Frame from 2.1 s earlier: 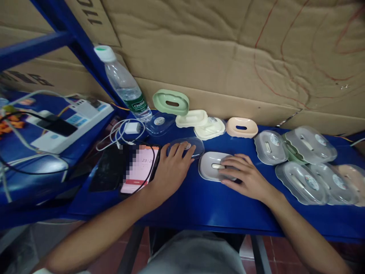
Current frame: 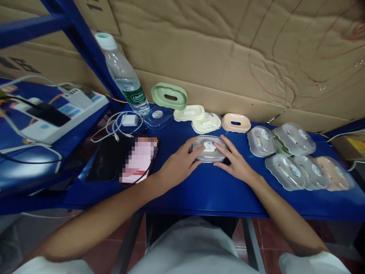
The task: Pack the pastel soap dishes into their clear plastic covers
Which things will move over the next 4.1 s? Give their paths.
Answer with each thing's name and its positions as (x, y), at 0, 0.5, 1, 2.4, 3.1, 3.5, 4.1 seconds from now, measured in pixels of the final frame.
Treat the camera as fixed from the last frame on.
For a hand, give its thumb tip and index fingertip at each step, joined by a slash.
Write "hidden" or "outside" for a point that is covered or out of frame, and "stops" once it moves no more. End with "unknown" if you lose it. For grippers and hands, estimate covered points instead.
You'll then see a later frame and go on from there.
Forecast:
gray slotted soap tray: (208, 150) (288, 178) (350, 223) (327, 183) stops
clear plastic cover: (208, 147) (294, 177) (353, 221) (328, 181) stops
peach slotted soap tray: (236, 123) (236, 123) (236, 123) (233, 133) (239, 134) (232, 151) (225, 143)
cream soap dish base: (206, 123) (206, 123) (206, 123) (206, 123) (199, 152) (213, 133) (210, 152)
left hand: (199, 160)/(205, 148) (200, 169)/(210, 151) (202, 167)/(208, 154) (202, 164)/(205, 152) (189, 167)/(194, 162) (204, 148)/(206, 145) (198, 161)/(203, 158)
right hand: (215, 165)/(214, 144) (291, 203)/(333, 194) (332, 220)/outside (228, 141)/(225, 134) (216, 153)/(213, 139) (231, 155)/(224, 154) (227, 155)/(220, 146)

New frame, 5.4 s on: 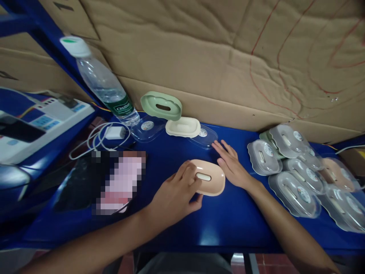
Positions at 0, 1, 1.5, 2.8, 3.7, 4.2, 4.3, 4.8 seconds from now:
peach slotted soap tray: (205, 177) (201, 165) (202, 166) (289, 169) (307, 179) stops
clear plastic cover: (204, 135) (202, 162) (203, 164) (297, 169) (311, 176) stops
green slotted soap tray: (161, 106) (161, 106) (161, 106) (161, 106) (161, 106) (171, 111) (173, 113) (202, 161)
cream soap dish base: (183, 127) (183, 127) (183, 127) (183, 127) (180, 134) (189, 160) (190, 163) (187, 169)
left hand: (195, 191)/(199, 184) (196, 178)/(193, 151) (192, 181)/(198, 158) (201, 189)/(208, 169) (189, 175)/(190, 168) (183, 182)/(195, 167) (183, 182)/(194, 171) (189, 183)/(194, 184)
right hand: (218, 160)/(211, 145) (211, 180)/(207, 160) (211, 186)/(202, 168) (281, 189)/(318, 172) (184, 159)/(179, 143) (180, 120)/(177, 101) (181, 119)/(179, 101) (211, 170)/(205, 160)

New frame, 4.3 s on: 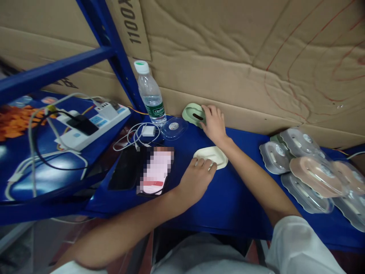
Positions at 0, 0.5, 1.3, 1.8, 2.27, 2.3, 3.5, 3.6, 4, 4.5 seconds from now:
green slotted soap tray: (195, 115) (221, 155) (228, 157) (227, 158) (227, 162) (228, 162) (231, 158) (230, 157) (229, 159) (227, 157)
clear plastic cover: (174, 128) (174, 128) (174, 128) (174, 128) (179, 126) (179, 125) (231, 155) (231, 155) (231, 157) (232, 149)
left hand: (205, 173)/(214, 164) (212, 173)/(214, 174) (212, 171)/(222, 150) (215, 170)/(217, 155) (192, 136)/(187, 123) (190, 136)/(185, 122) (228, 168)/(230, 150) (229, 167)/(230, 151) (225, 169)/(229, 151) (223, 171)/(230, 146)
right hand: (203, 120)/(202, 105) (230, 163)/(224, 155) (228, 171)/(218, 162) (228, 172)/(218, 163) (225, 175)/(218, 163) (225, 176)/(219, 162) (230, 169)/(238, 144) (231, 167)/(238, 144) (231, 171)/(236, 146) (231, 176)/(236, 149)

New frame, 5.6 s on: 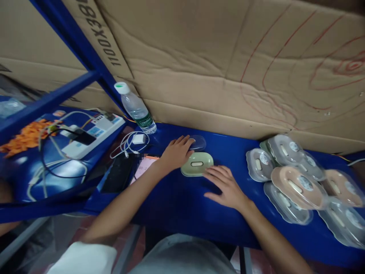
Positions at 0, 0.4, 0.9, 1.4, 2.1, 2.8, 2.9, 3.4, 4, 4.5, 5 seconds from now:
peach slotted soap tray: (298, 188) (298, 188) (298, 188) (298, 188) (298, 188) (298, 188) (298, 188) (257, 159) (242, 163) (225, 155) (233, 144)
clear plastic cover: (302, 186) (302, 186) (302, 186) (302, 186) (302, 186) (302, 186) (302, 186) (259, 156) (253, 150) stops
green slotted soap tray: (197, 164) (193, 155) (192, 151) (189, 132) stops
cream soap dish base: hidden hidden hidden (197, 150) (189, 151) stops
clear plastic cover: (194, 143) (186, 135) (169, 131) stops
gray slotted soap tray: (260, 164) (260, 164) (260, 164) (256, 167) (232, 152) (221, 144) (216, 138) (201, 135) stops
clear plastic cover: (262, 161) (262, 161) (262, 161) (251, 156) (234, 148) (225, 140) (225, 140) (225, 140) (225, 140) (225, 140) hidden
cream soap dish base: hidden hidden hidden hidden (231, 155) (216, 169) stops
left hand: (192, 151)/(194, 141) (178, 139)/(186, 131) (184, 165)/(189, 150) (193, 160)/(198, 157) (193, 165)/(194, 155) (195, 169)/(196, 159) (196, 169)/(197, 160) (197, 168)/(199, 158) (200, 172)/(202, 164) (200, 176)/(205, 168) (203, 176)/(208, 168)
right hand: (205, 192)/(201, 175) (202, 178)/(197, 163) (196, 157)/(195, 155) (238, 150)/(243, 140) (235, 144)/(233, 136) (224, 149)/(220, 144) (217, 147)/(214, 141) (252, 162)/(261, 152) (236, 172)/(239, 163) (230, 160)/(228, 159) (250, 155)/(243, 143)

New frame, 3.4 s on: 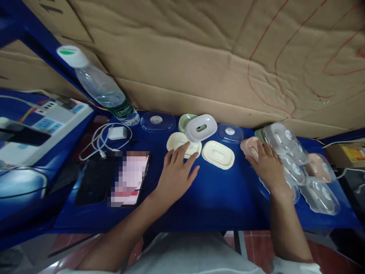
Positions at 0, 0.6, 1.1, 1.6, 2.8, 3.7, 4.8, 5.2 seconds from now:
peach slotted soap tray: (252, 149) (239, 154) (223, 147) (238, 139) stops
gray slotted soap tray: (288, 190) (288, 190) (288, 190) (288, 190) (288, 190) (247, 182) (239, 136) (223, 132)
clear plastic cover: (291, 188) (291, 188) (291, 188) (291, 188) (254, 145) (224, 150) stops
cream soap dish base: hidden hidden hidden hidden hidden (242, 188) (203, 181) (161, 121)
left hand: (196, 165)/(198, 154) (199, 168)/(200, 160) (199, 172)/(203, 163) (203, 172)/(207, 163) (217, 218)/(225, 210) (233, 224)/(245, 214) (204, 199)/(214, 196) (167, 135)/(170, 128)
right hand: (250, 153)/(258, 142) (235, 165)/(237, 155) (231, 153)/(227, 152) (252, 148)/(245, 135) (246, 150)/(245, 137) (252, 198)/(250, 185) (239, 148)/(233, 137) (249, 164)/(251, 149)

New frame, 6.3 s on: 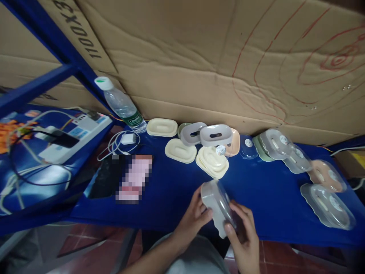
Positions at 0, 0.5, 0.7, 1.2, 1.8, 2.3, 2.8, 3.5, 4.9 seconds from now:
gray slotted soap tray: (215, 207) (171, 201) (162, 204) (173, 189) (184, 123) (181, 126) stops
clear plastic cover: (221, 202) (169, 140) (165, 127) (163, 132) stops
cream soap dish base: hidden (174, 205) (166, 208) (170, 200) (173, 191) (178, 179) (211, 125) (209, 129) (209, 129)
gray slotted soap tray: (275, 144) (275, 144) (275, 144) (275, 144) (275, 144) (275, 144) (275, 144) (278, 146) (148, 175)
clear plastic cover: (278, 142) (278, 142) (278, 142) (278, 142) (278, 142) (278, 142) (278, 142) (285, 145) (146, 115)
left hand: (215, 211)/(210, 185) (159, 212)/(155, 186) (152, 218)/(142, 188) (166, 207)/(160, 175) (167, 202)/(152, 176) (180, 194)/(161, 164) (190, 197)/(193, 184) (202, 201)/(202, 180) (147, 178)/(151, 164)
right hand: (231, 225)/(233, 208) (174, 153)/(170, 143) (164, 134)/(166, 128) (184, 205)/(178, 200) (188, 132)/(182, 128) (192, 193)/(184, 187) (224, 140)/(221, 132) (271, 160)/(294, 146) (154, 183)/(152, 160)

